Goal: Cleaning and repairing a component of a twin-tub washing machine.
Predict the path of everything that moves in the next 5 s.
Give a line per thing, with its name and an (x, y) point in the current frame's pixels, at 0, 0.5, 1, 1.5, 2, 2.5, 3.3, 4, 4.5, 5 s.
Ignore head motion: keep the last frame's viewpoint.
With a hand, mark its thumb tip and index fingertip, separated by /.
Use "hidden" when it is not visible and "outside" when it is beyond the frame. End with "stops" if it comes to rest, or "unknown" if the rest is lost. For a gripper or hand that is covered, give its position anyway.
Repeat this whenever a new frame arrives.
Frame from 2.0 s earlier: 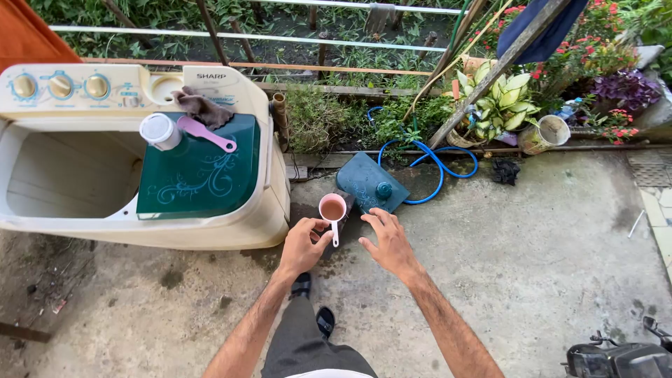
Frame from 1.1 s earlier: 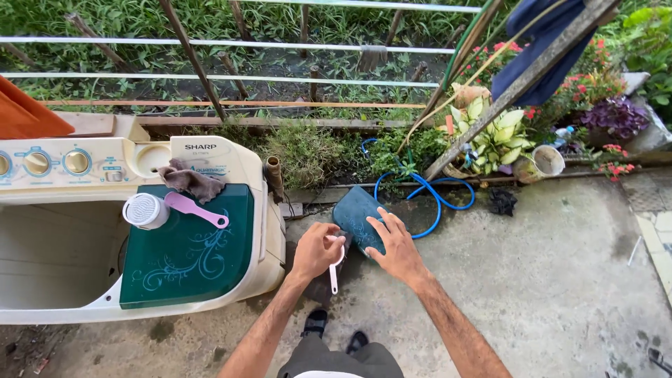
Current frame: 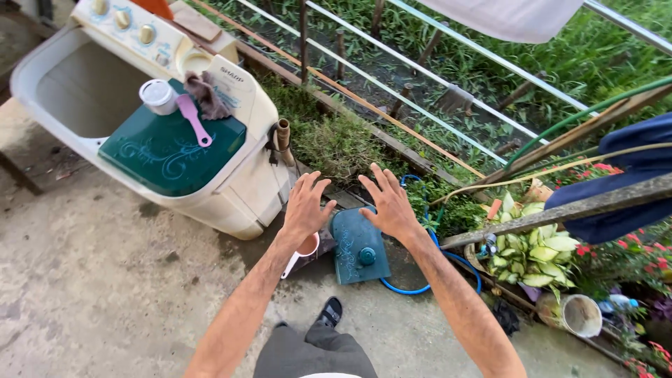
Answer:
teal translucent plastic cup housing: (366, 256) (366, 256) (366, 256) (366, 256) (366, 256) (366, 256) (366, 256) (363, 267) stops
left hand: (333, 204)/(327, 180) (323, 235)/(313, 214) (328, 287)/(317, 269) (338, 283)/(328, 267) (349, 271)/(342, 258) (350, 267)/(348, 256) (350, 268)/(349, 258) (350, 269)/(349, 260) (352, 267)/(349, 257) (352, 267)/(350, 252)
right hand: (362, 213)/(361, 176) (357, 241)/(356, 202) (364, 290)/(361, 251) (368, 284)/(364, 248) (365, 273)/(360, 246) (363, 269)/(353, 250) (364, 271)/(352, 254) (367, 267)/(353, 255) (366, 269)/(354, 253) (362, 265)/(353, 245)

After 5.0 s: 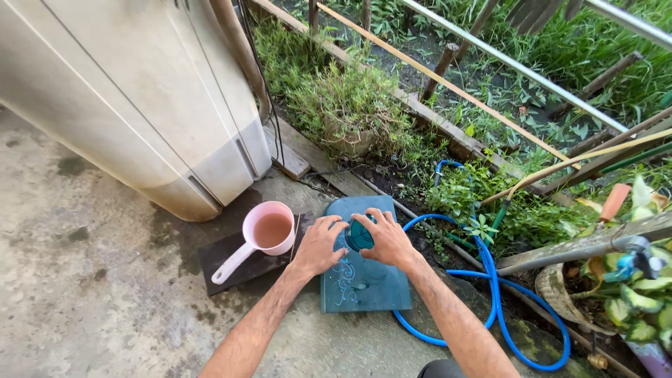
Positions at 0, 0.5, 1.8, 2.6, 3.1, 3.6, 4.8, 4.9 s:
left hand: (345, 253)/(345, 225) (318, 258)/(307, 179) unknown
right hand: (364, 256)/(354, 216) (324, 239)/(318, 163) unknown

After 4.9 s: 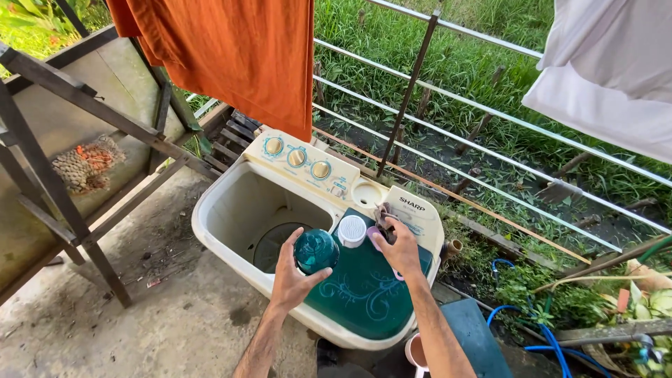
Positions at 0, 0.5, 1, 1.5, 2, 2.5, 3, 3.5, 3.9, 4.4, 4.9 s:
teal translucent plastic cup housing: (316, 252) (329, 228) (328, 215) (339, 220) (349, 225) (342, 208) (346, 209) (351, 221) (349, 223) (342, 213) (327, 202)
gray-brown cleaning rag: (384, 220) (381, 216) (385, 205) (356, 199) (356, 196) (360, 204) (376, 242) (372, 224) (365, 249) (365, 205) (348, 206)
left hand: (329, 271)/(300, 229) (342, 246)/(316, 208) (342, 234)/(315, 194) (356, 244)/(328, 192) (356, 245)/(333, 191) (358, 223)/(323, 185) (354, 234)/(331, 186) (351, 243)/(334, 179) (335, 229)/(338, 185) (352, 223)/(328, 198) (316, 202)/(309, 185)
right hand: (374, 236)/(387, 218) (382, 224)/(385, 215) (396, 200)/(396, 195) (359, 207)/(366, 187) (362, 200)/(349, 193) (349, 224)/(355, 207) (380, 228)/(376, 226) (374, 214)/(361, 196) (375, 207)/(361, 209) (368, 216)/(365, 211) (343, 228)/(346, 207)

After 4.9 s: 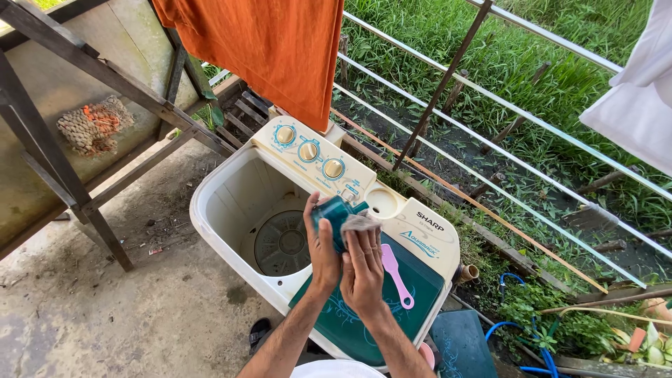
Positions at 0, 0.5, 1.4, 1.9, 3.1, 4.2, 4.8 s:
teal translucent plastic cup housing: (335, 219) (331, 235) (336, 240) (364, 253) (396, 262) (423, 273) (423, 267)
gray-brown cleaning rag: (359, 225) (341, 206) (354, 231) (374, 274) (406, 279) (434, 277) (422, 244)
thin black rubber O-ring: hidden hidden hidden hidden (379, 258) (370, 262) (359, 267)
left hand: (323, 222)/(317, 196) (342, 250)/(312, 189) (337, 233)/(337, 210) (358, 252)/(352, 221) (370, 272)/(367, 270) (354, 256)/(359, 266) (355, 269)/(357, 279)
right hand: (350, 252)/(356, 228) (351, 220)/(343, 199) (350, 252)/(352, 232) (374, 250)/(375, 233) (387, 272)/(413, 254) (416, 276)/(439, 254) (408, 259)/(412, 246)

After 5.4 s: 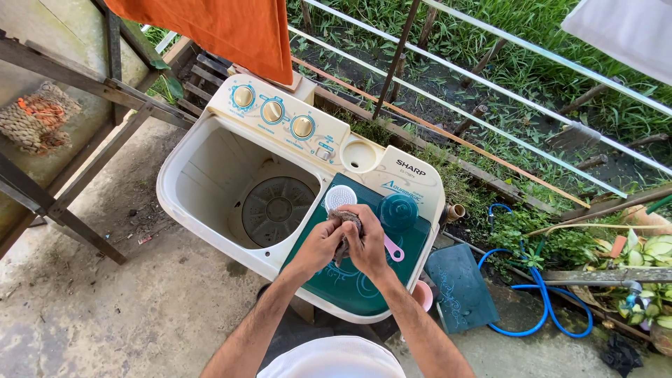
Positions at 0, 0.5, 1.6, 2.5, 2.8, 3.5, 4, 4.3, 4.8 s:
gray-brown cleaning rag: (345, 228) (353, 247) (357, 238) (357, 225) (347, 233) stops
thin black rubber O-ring: (334, 228) (335, 233) hidden (330, 210) (329, 214) (327, 222) hidden hidden hidden
left hand: (348, 223)/(354, 235) (313, 208)/(317, 218) (301, 207)/(308, 218) (308, 213)/(314, 221) (337, 231)/(332, 232) (318, 216)/(320, 222) (337, 236)/(324, 238) (324, 217)/(321, 227) (326, 218)/(324, 211)
right hand: (344, 225)/(343, 210) (339, 233)/(347, 240) (346, 224)/(350, 234) (339, 220)/(344, 225) (338, 234)/(343, 235) (331, 235)/(336, 234) (327, 244)/(334, 234) (330, 238)/(332, 234) (333, 232)/(338, 229)

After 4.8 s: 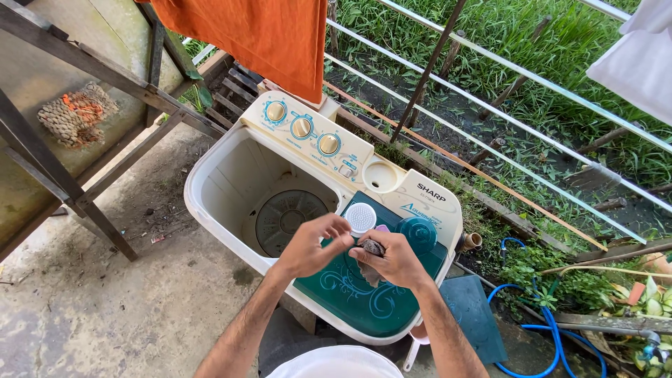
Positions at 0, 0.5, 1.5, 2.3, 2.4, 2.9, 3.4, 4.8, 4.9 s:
teal translucent plastic cup housing: (418, 233) (418, 233) (418, 233) (418, 233) (418, 233) (414, 239) (434, 239) (362, 224) (358, 222)
gray-brown cleaning rag: (371, 257) (375, 264) (424, 273) (440, 285) (440, 285) (430, 254) (452, 249) (422, 228) (410, 219)
thin black rubber O-ring: hidden (353, 243) (375, 219) (402, 222) (405, 222) (419, 223) (409, 221) (397, 200) (397, 200)
left hand: (350, 238)/(348, 231) (336, 223)/(335, 236) (405, 269)/(393, 206) (410, 269)/(433, 220) (411, 267)/(436, 220) (398, 235)/(415, 213) (388, 219)/(397, 203) (381, 257)/(353, 197) (378, 256)/(345, 193)
right hand: (355, 252)/(359, 250) (359, 260)/(361, 259) (440, 258)/(433, 250) (465, 274)/(454, 263) (463, 273)/(453, 263) (414, 245)/(426, 232) (439, 241)/(446, 232) (454, 213)/(436, 201) (442, 210)/(418, 201)

